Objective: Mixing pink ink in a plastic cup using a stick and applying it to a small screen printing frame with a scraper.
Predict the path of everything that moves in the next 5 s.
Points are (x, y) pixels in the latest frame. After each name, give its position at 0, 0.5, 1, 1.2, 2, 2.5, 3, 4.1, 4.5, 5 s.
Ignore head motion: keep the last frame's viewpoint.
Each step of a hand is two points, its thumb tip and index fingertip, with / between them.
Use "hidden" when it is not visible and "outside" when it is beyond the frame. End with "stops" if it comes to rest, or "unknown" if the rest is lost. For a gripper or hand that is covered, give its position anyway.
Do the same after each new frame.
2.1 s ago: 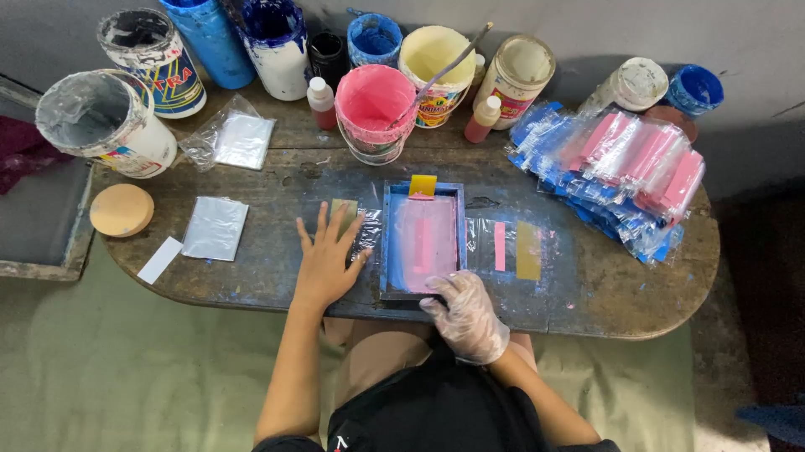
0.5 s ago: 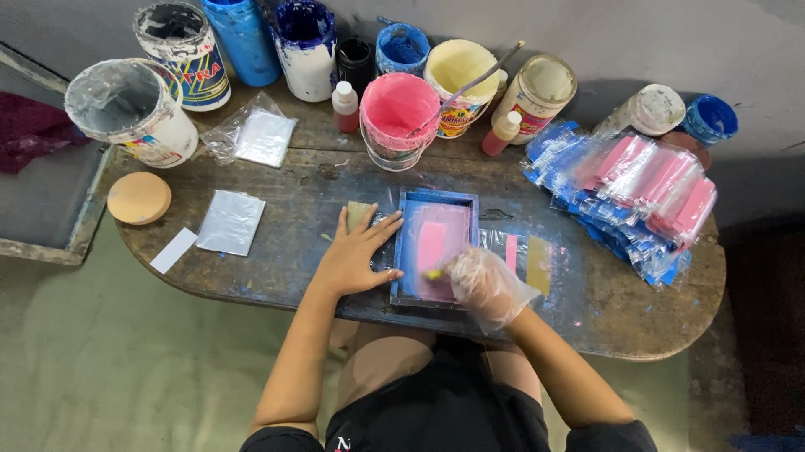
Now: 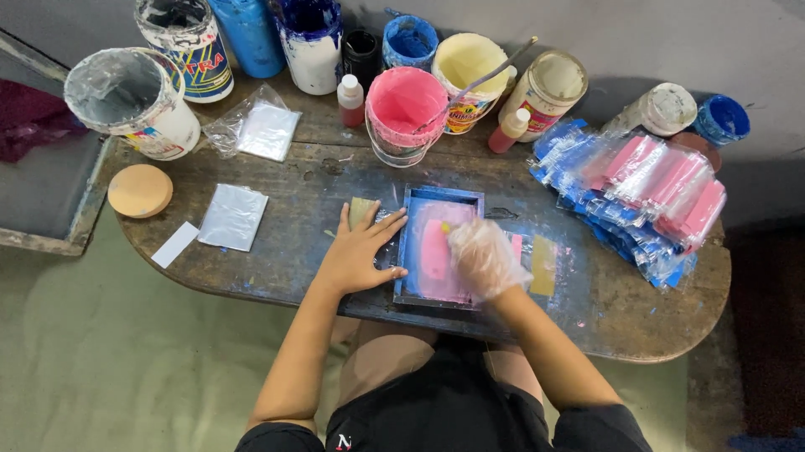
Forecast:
yellow scraper: (448, 227) (452, 224) (428, 251) (429, 281) (456, 197) (445, 198) stops
left hand: (408, 274)/(407, 220) (406, 275)/(408, 220) (405, 276)/(406, 221) (405, 277)/(407, 224) (405, 277)/(406, 224) (399, 254)/(401, 219) (394, 250)/(397, 222) (489, 311)/(494, 313) (500, 332)/(503, 334) (440, 290)/(439, 279)
right hand: (455, 248)/(458, 246) (458, 223)/(464, 214) (449, 248)/(440, 244) (460, 280)/(449, 292) (466, 195)/(464, 192) (459, 189)/(458, 177) (534, 210)/(499, 199) (495, 216)/(497, 188) (511, 239)/(495, 189) (463, 252)/(453, 237)

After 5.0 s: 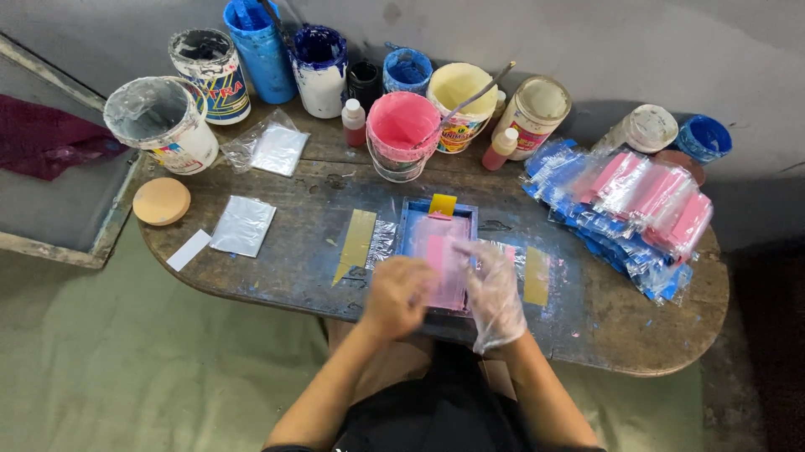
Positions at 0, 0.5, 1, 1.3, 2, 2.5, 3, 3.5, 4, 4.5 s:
small blue screen printing frame: (436, 257) (436, 254) (441, 254) (484, 243) (507, 232) (552, 222) (545, 221) (455, 233) (406, 251) (408, 248)
yellow scraper: (441, 206) (441, 206) (447, 203) (493, 191) (521, 183) (577, 172) (567, 172) (459, 181) (409, 200) (414, 198)
left hand: (434, 288)/(434, 279) (391, 251)/(398, 227) (390, 255)/(398, 227) (388, 255)/(395, 228) (412, 270)/(415, 255) (496, 309)/(494, 281) (503, 310)/(504, 279) (396, 263)/(397, 247) (348, 242)/(357, 233) (367, 249)/(367, 235)
right hand: (457, 253)/(448, 240) (420, 315)/(416, 301) (450, 314)/(430, 304) (488, 304)/(467, 293) (495, 298)/(489, 284) (533, 282)/(527, 268) (529, 281)/(522, 265) (453, 296)/(453, 294) (404, 314)/(403, 316) (399, 311)/(395, 307)

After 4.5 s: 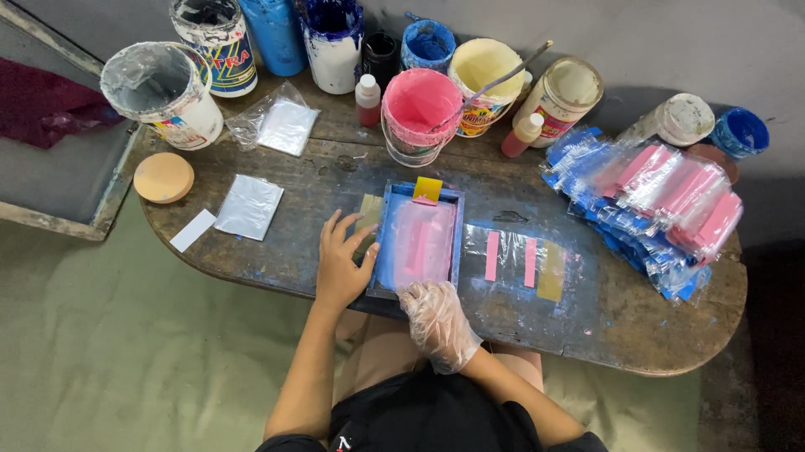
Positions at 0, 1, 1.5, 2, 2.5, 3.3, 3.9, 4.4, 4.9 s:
yellow scraper: (426, 190) (425, 192) (425, 192) (428, 193) (419, 210) (434, 204) (419, 266) (412, 244) (419, 277)
right hand: (406, 305)/(402, 301) (437, 305)/(435, 294) (478, 264)/(474, 258) (444, 191)/(437, 178) (421, 214)/(411, 212) (441, 213)/(442, 207) (432, 251)/(437, 252) (430, 246)/(431, 243) (437, 262)/(438, 257)

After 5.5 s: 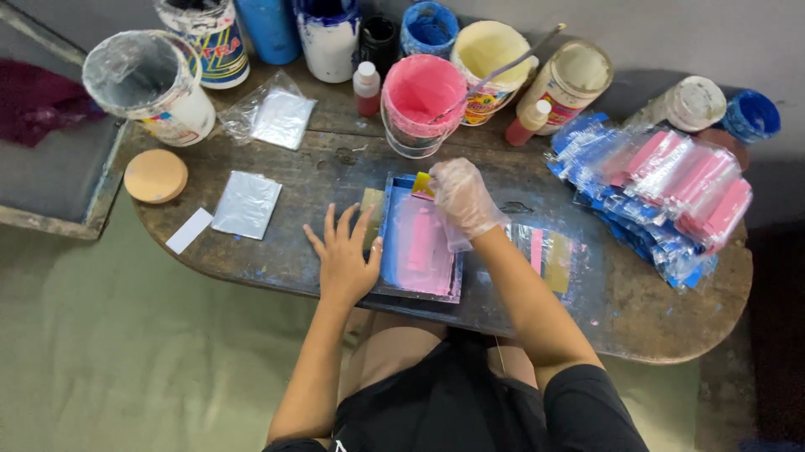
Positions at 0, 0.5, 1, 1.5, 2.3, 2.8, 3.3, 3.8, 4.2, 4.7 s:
small blue screen printing frame: (421, 237) (421, 237) (422, 237) (421, 240) (336, 212) stops
yellow scraper: (424, 186) (429, 184) (429, 185) (428, 185) (343, 158) stops
clear plastic strip with pink stripes: (523, 247) (523, 247) (523, 247) (523, 247) (523, 247) (523, 247) (500, 250) (596, 277) (544, 272) (655, 253)
left hand: (378, 240)/(371, 209) (366, 236)/(363, 229) (391, 260)/(367, 260) (382, 251)/(366, 254) (295, 224)/(282, 226) (347, 220)/(343, 215) (399, 208)/(398, 206) (430, 210)/(433, 222) (445, 232)/(452, 241) (523, 186)/(524, 182)
right hand: (430, 186)/(429, 174) (542, 221)/(545, 198) (546, 250)/(564, 240) (545, 250)/(569, 241) (549, 251)/(570, 243) (574, 244)/(586, 241) (581, 242)/(593, 237) (599, 239)/(595, 231) (551, 239)/(547, 235) (684, 265)/(676, 261)

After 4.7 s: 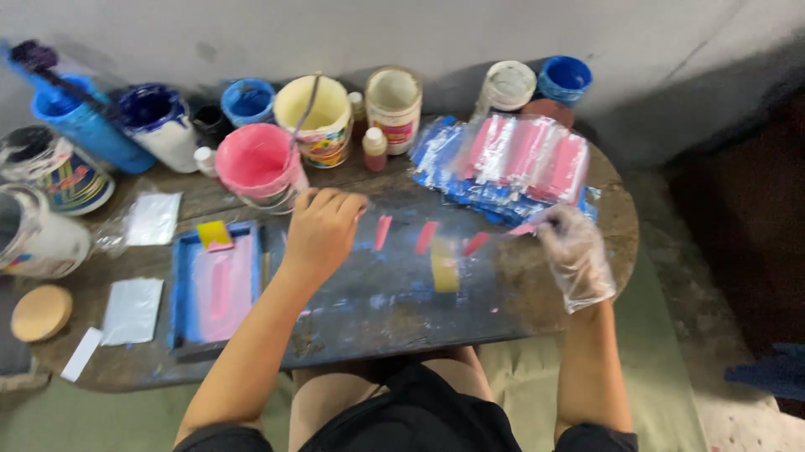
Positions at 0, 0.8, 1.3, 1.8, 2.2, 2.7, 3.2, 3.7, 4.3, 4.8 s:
clear plastic strip with pink stripes: (450, 239) (523, 158) hidden hidden hidden hidden hidden hidden hidden hidden
left hand: (360, 211)/(360, 207) (459, 125)/(466, 118) (338, 287)/(345, 276) (148, 337)/(150, 320) (145, 337)/(141, 317) (163, 329)/(149, 309) (187, 323)/(165, 297) (307, 337)/(295, 300) (291, 313)/(275, 279) (149, 331)/(127, 323)
right hand: (540, 229)/(534, 227) (649, 179)/(655, 160) (374, 276)/(403, 268) (315, 313)/(333, 288) (333, 314)/(351, 283) (291, 314)/(311, 267) (320, 316)/(332, 256) (303, 310)/(321, 265) (301, 311)/(313, 264) (291, 313)/(298, 263)

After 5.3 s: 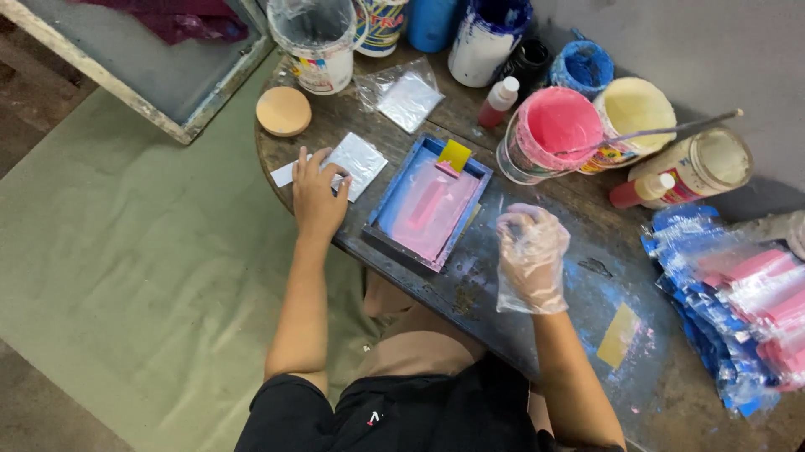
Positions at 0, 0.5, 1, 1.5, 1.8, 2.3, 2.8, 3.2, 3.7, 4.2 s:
plastic cup of pink ink: (555, 134) (555, 134) (555, 134) (545, 138) (556, 155) (602, 199) (599, 209) (608, 213) (625, 232) (627, 227)
long stirring stick: (649, 132) (649, 132) (649, 132) (642, 132) (653, 144) (700, 191) (704, 185) (706, 210) (723, 261) (708, 295)
left hand: (350, 182)/(344, 178) (342, 165)/(337, 171) (327, 172)/(324, 161) (499, 266)/(505, 258) (512, 242)/(502, 213) (562, 249)/(530, 174) (568, 254)/(559, 177) (611, 265)/(599, 174) (598, 267)/(608, 191) (613, 263)/(613, 182)
right hand: (500, 224)/(501, 226) (416, 184)/(422, 186) (534, 182)/(542, 172) (539, 173)/(541, 174) (560, 193)/(563, 193) (607, 240)/(607, 233) (620, 237)/(618, 232) (602, 246)/(616, 236) (730, 266)/(726, 252) (696, 301)/(686, 289)

